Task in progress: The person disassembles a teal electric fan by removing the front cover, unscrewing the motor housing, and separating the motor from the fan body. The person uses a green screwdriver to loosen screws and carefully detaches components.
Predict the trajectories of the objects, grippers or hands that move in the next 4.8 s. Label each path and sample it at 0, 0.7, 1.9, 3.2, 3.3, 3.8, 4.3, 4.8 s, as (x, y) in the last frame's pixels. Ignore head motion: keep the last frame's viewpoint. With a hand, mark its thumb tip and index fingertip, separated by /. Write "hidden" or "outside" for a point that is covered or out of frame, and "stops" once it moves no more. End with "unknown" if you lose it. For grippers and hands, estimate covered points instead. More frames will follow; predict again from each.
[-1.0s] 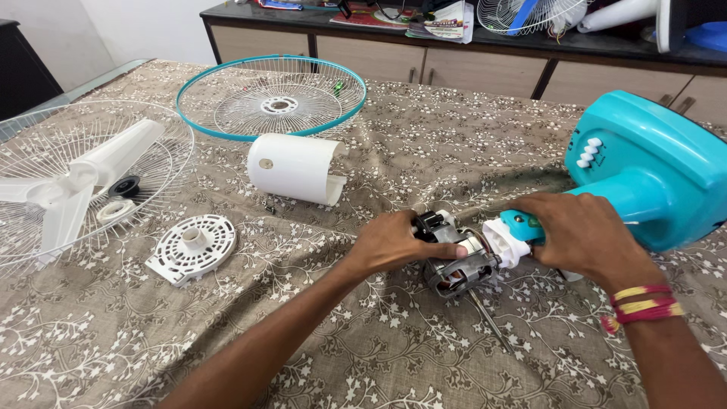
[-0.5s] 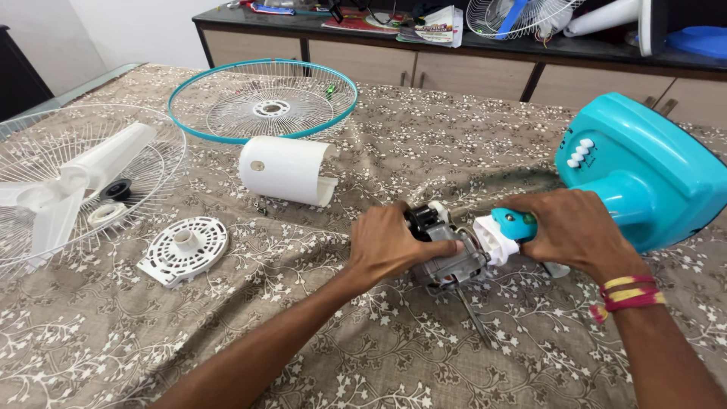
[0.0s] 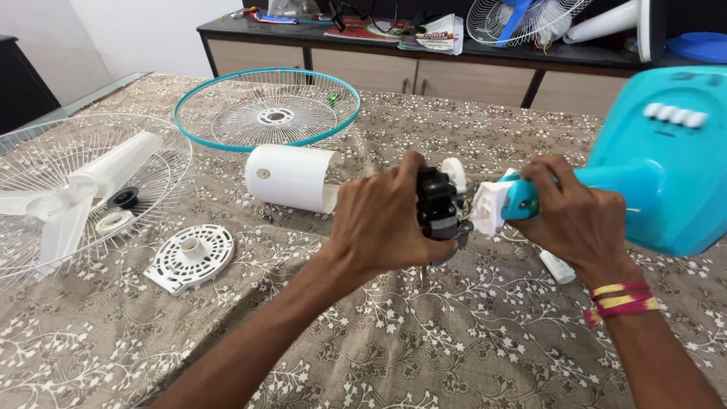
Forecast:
teal fan base and stand: (647, 176) (642, 200) (643, 198) (654, 239) stops
metal and black fan motor: (438, 211) (438, 216) (434, 238) (435, 249) (434, 249) (434, 246) stops
green-handled screwdriver: hidden hidden (531, 237) (512, 280) (512, 278) (507, 284) (514, 280) (508, 283)
left hand: (453, 240)/(413, 188) (444, 241)/(433, 198) (428, 271)/(428, 228) (435, 299)/(456, 243) (442, 297)/(465, 254) (461, 297)/(466, 274) (460, 297)/(465, 259) (461, 297)/(465, 261)
right hand: (506, 201)/(529, 180) (494, 216)/(533, 192) (510, 232)/(527, 216) (537, 251)/(526, 263) (538, 260)/(525, 272) (537, 281)/(528, 285) (547, 276)/(536, 285) (539, 278)/(529, 288)

